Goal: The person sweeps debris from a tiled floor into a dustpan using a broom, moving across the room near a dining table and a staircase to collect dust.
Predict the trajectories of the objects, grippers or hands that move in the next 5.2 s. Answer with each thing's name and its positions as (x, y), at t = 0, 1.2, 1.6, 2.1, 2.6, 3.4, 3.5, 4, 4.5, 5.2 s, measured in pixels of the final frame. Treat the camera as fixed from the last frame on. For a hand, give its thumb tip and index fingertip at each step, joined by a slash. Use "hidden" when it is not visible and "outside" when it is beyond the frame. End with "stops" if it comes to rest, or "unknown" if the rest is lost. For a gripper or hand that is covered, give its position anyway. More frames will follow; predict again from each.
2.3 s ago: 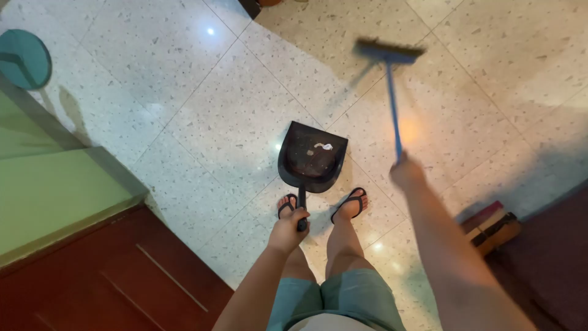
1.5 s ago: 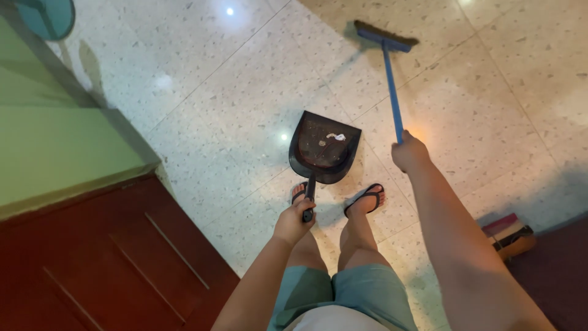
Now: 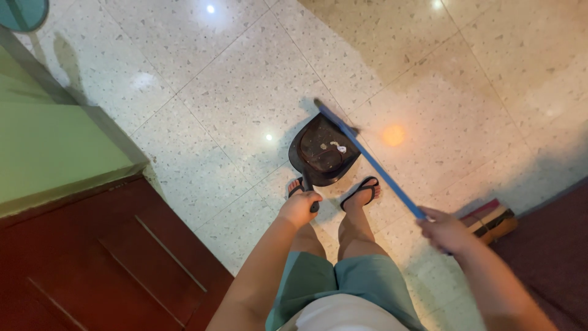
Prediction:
black long-handled dustpan: (322, 153) (272, 144) (270, 155) (274, 166) (274, 181) (186, 166) (171, 164) (146, 121) (136, 57) (150, 47)
blue broom: (358, 147) (322, 65) (329, 90) (314, 110) (328, 108) (180, 70) (160, 67) outside outside outside
left hand: (315, 211)/(321, 200) (280, 202)/(278, 195) (279, 213)/(279, 202) (283, 210)/(279, 199) (284, 211)/(275, 203) (189, 193)/(182, 186) (179, 192)/(173, 185) (168, 143)/(161, 139) (176, 77)/(169, 78) (197, 56)/(191, 53)
right hand: (416, 220)/(417, 207) (374, 140)/(380, 124) (354, 173)/(364, 157) (392, 207)/(394, 184) (424, 181)/(413, 161) (274, 132)/(276, 120) (259, 124)/(261, 108) (216, 18)/(224, 24) outside outside

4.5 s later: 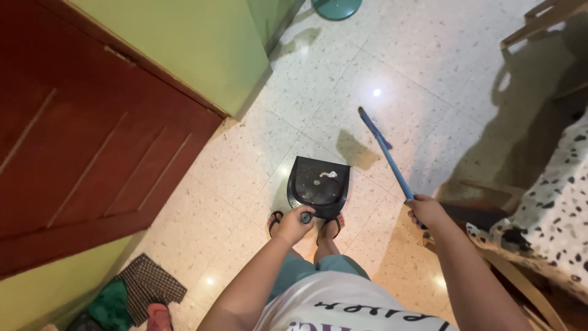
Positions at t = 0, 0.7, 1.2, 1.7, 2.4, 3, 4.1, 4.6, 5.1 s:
black long-handled dustpan: (319, 187) (328, 174) (326, 173) (317, 171) (305, 167) (260, 147) (305, 94) (302, 89) (286, 92)
blue broom: (384, 149) (405, 131) (357, 168) (380, 116) (357, 117) (306, 125) (375, 36) (323, 59) (295, 31)
left hand: (314, 220)/(312, 212) (332, 214)/(333, 208) (329, 215)/(331, 206) (319, 218)/(320, 209) (299, 206)/(300, 199) (254, 187)/(256, 180) (305, 134)/(304, 128) (306, 132)/(305, 125) (302, 133)/(299, 129)
right hand: (408, 202)/(406, 202) (408, 181)/(410, 180) (404, 221)/(403, 214) (385, 169)/(387, 170) (379, 176)/(380, 176) (308, 189)/(314, 183) (378, 83)/(380, 85) (363, 111)/(365, 108) (320, 79)/(323, 72)

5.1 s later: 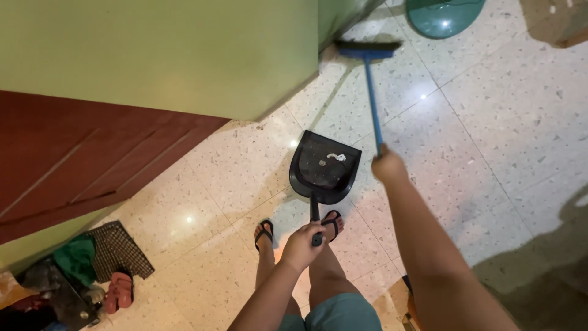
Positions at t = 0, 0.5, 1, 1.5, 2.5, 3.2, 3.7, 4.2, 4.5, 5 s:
black long-handled dustpan: (324, 168) (315, 168) (319, 165) (324, 160) (322, 171) (255, 219) (248, 215) (250, 216) (250, 217) (228, 221)
blue broom: (369, 74) (365, 104) (353, 107) (395, 52) (350, 159) (305, 166) (336, 172) (285, 221) (310, 183) (268, 175)
left hand: (324, 239)/(322, 230) (319, 238)/(317, 230) (320, 238)/(319, 230) (327, 239)/(326, 229) (317, 243)/(316, 235) (241, 273)/(244, 264) (231, 274)/(237, 266) (232, 275)/(237, 267) (227, 278)/(230, 268) (218, 274)/(218, 264)
right hand: (375, 155)/(382, 143) (401, 193)/(407, 180) (382, 201)/(385, 184) (415, 143)/(420, 130) (399, 254)/(403, 237) (330, 258)/(335, 243) (337, 265)/(348, 254) (291, 313)/(304, 296) (313, 284)/(326, 266) (288, 265)/(294, 245)

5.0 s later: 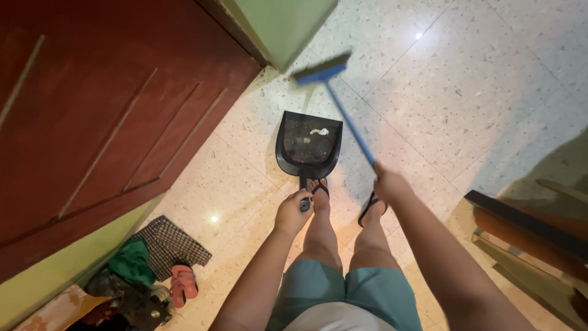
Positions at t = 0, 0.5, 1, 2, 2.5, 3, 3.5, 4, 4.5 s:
black long-handled dustpan: (309, 146) (301, 147) (298, 148) (333, 150) (359, 150) (404, 151) (488, 132) (510, 122) (517, 134)
blue broom: (334, 95) (332, 79) (329, 130) (373, 145) (444, 129) (473, 130) outside (534, 121) outside
left hand: (313, 203)/(309, 194) (306, 205)/(303, 196) (308, 208)/(305, 199) (326, 213)/(333, 201) (340, 212)/(348, 205) (380, 209)/(387, 200) (456, 194)/(463, 182) (475, 188)/(480, 177) (467, 189)/(474, 182)
right hand: (377, 181)/(376, 162) (389, 166)/(388, 145) (392, 202)/(388, 182) (415, 240)/(418, 223) (423, 206)/(433, 196) (471, 244)/(475, 229) (576, 163)/(583, 157) (494, 214)/(503, 201) (571, 200)/(573, 196)

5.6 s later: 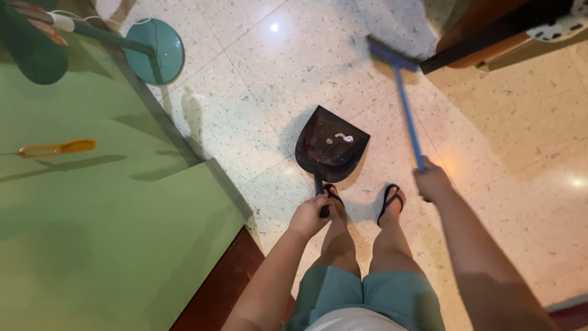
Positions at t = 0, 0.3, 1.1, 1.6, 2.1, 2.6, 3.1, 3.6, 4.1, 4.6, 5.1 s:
black long-handled dustpan: (331, 145) (332, 150) (331, 160) (303, 164) (285, 167) (263, 137) (255, 133) (252, 139) (247, 156) (245, 166) (243, 167)
blue broom: (401, 83) (357, 142) (360, 164) (352, 84) (311, 140) (243, 16) (248, 76) (195, 58) (230, 103) (186, 77) (227, 116)
left hand: (329, 214)/(330, 202) (330, 215)/(331, 206) (327, 224)/(331, 213) (312, 229)/(312, 217) (305, 222)/(303, 211) (304, 184)/(297, 179) (299, 171)/(292, 167) (299, 178)/(291, 175) (295, 191)/(286, 189) (295, 191)/(288, 189) (298, 189)/(292, 188)
right hand: (414, 171)/(421, 157) (404, 226)/(403, 210) (401, 248)/(396, 231) (377, 166)/(385, 148) (385, 202)/(386, 188) (304, 57)/(307, 53) (334, 114)/(326, 98) (277, 78)/(273, 64) (320, 125)/(309, 111) (263, 85)/(258, 74) (308, 114)/(298, 102)

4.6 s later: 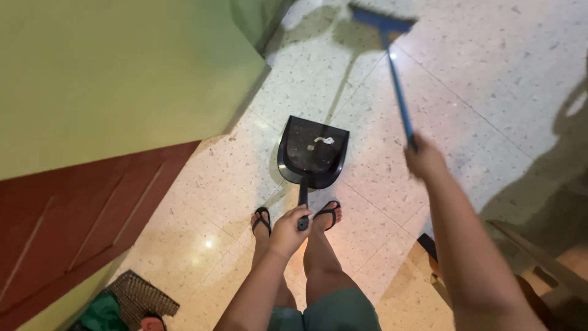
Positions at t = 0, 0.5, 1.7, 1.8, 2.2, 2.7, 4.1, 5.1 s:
black long-handled dustpan: (312, 154) (307, 149) (279, 153) (278, 159) (264, 176) (250, 186) (225, 197) (336, 143)
blue broom: (389, 50) (353, 106) (313, 94) (306, 78) (287, 116) (309, 112) (277, 197) (439, 94)
left hand: (311, 222)/(309, 212) (314, 223)/(311, 214) (291, 230)/(287, 222) (289, 233)/(284, 225) (279, 247)/(273, 237) (255, 255)/(250, 246) (205, 265)/(211, 253) (322, 205)/(324, 192)
right hand: (405, 147)/(411, 133) (390, 203)/(395, 184) (374, 187)/(379, 166) (358, 165)/(364, 147) (334, 214)/(335, 193) (352, 202)/(360, 180) (277, 288)/(290, 272) (452, 190)/(454, 179)

